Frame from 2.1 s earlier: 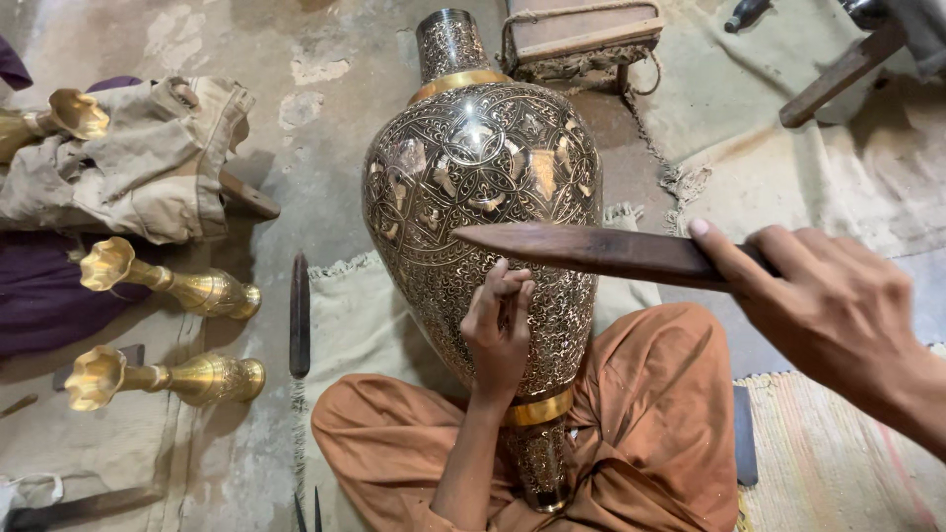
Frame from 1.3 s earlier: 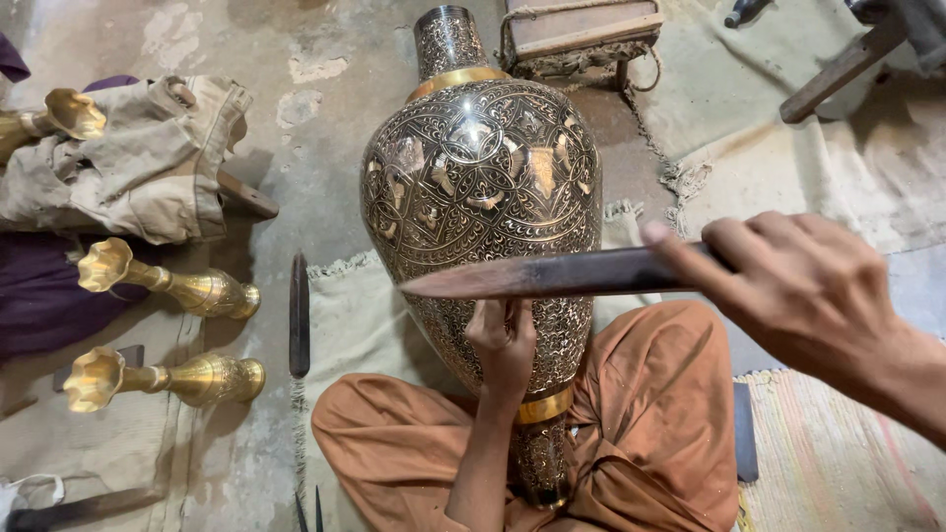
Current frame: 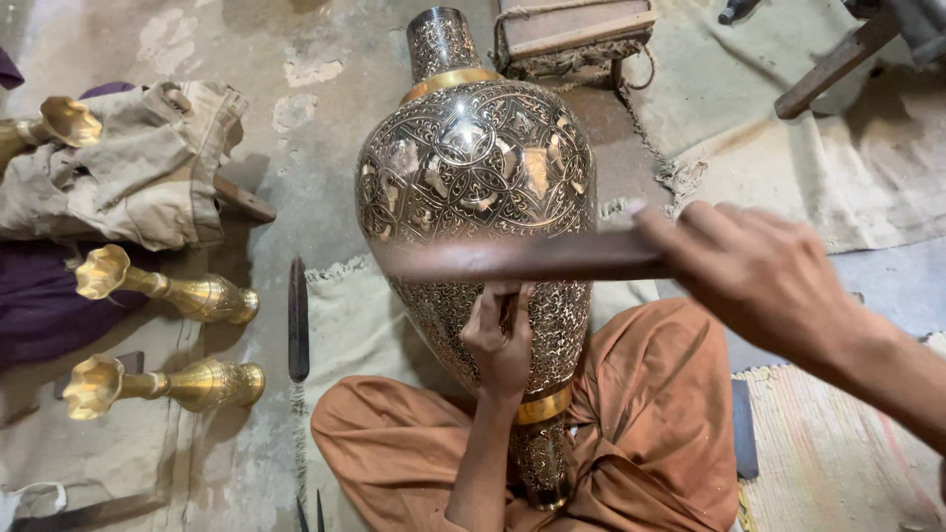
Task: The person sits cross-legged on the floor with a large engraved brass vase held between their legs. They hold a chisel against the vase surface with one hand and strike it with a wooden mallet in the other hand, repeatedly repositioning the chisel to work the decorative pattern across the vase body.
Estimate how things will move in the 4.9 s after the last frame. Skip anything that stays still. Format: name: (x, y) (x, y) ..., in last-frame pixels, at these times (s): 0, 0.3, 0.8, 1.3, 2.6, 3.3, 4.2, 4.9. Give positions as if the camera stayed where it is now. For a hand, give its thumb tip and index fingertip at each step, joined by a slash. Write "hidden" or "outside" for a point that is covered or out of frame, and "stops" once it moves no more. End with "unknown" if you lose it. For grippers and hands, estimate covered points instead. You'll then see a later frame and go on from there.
long dark wooden mallet stick: (540, 259) (545, 263) (544, 241) (559, 268) (533, 261) (594, 244) (568, 212) (570, 268)
right hand: (671, 262)/(644, 209) (666, 262)/(635, 212) (667, 257)/(643, 200) (680, 240)/(632, 210) (654, 257)/(624, 218) (704, 244)/(660, 205) (683, 232)/(678, 170) (672, 253)/(638, 211)

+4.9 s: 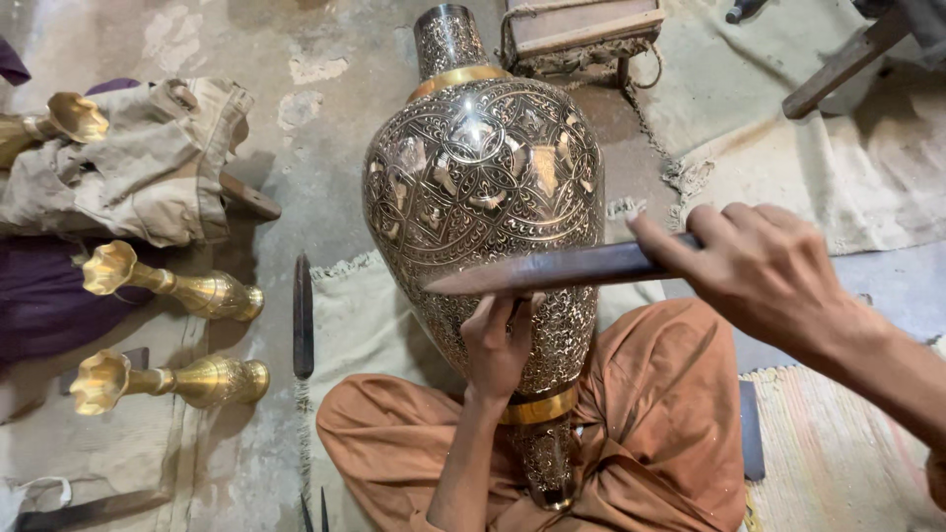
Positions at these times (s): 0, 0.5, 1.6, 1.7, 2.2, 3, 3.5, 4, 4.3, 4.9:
long dark wooden mallet stick: (576, 267) (634, 171) (582, 261) (576, 247) (596, 232) (606, 229) (608, 269) (673, 227) (678, 216) (729, 142)
small metal chisel: (516, 309) (517, 303) (517, 304) (519, 297) (523, 293) (527, 288) (522, 293) (505, 272) (531, 256) (542, 250)
left hand: (533, 295)/(531, 281) (539, 293)/(531, 283) (538, 296)/(535, 275) (537, 293)/(529, 273) (535, 299)/(530, 262) (535, 295)/(535, 259) (531, 293)/(542, 275) (535, 277)/(523, 238) (544, 269)/(544, 226) (539, 265)/(547, 219)
right hand: (680, 253)/(646, 210) (682, 239)/(695, 177) (676, 254)/(658, 201) (690, 245)/(668, 196) (677, 255)/(673, 206) (688, 247)/(688, 200) (709, 284)/(687, 242) (727, 294)/(745, 245) (740, 281)/(758, 228) (714, 225)/(770, 162)

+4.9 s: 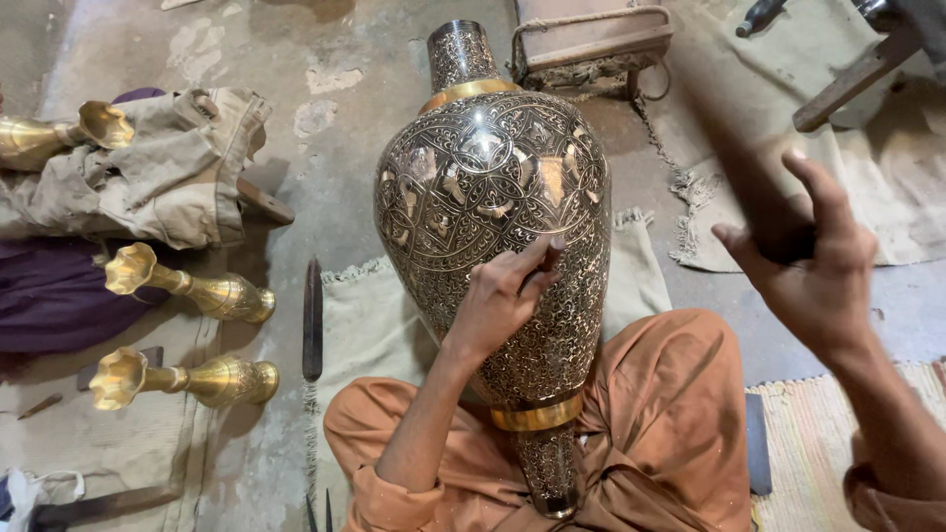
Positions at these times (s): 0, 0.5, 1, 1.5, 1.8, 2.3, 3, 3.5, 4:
long dark wooden mallet stick: (735, 155) (629, 228) (723, 205) (680, 212) (636, 231) (834, 133) (724, 208) (803, 150) (679, 218)
small metal chisel: (548, 259) (551, 256) (535, 243) (560, 244) (562, 243) (559, 243) (564, 246) (569, 245) (573, 248)
left hand: (546, 273)/(553, 228) (551, 274)/(561, 247) (547, 265)/(545, 217) (552, 264)/(576, 227) (551, 266)/(570, 234) (556, 266)/(570, 221) (555, 267)/(578, 227) (555, 270)/(581, 231) (563, 272)/(586, 231)
right hand: (720, 237)/(776, 176) (706, 257)/(705, 213) (714, 284)/(749, 250) (719, 269)/(756, 224) (698, 266)/(711, 215) (719, 243)/(784, 191) (680, 259)/(737, 196) (675, 255)/(721, 219) (671, 281)/(699, 229)

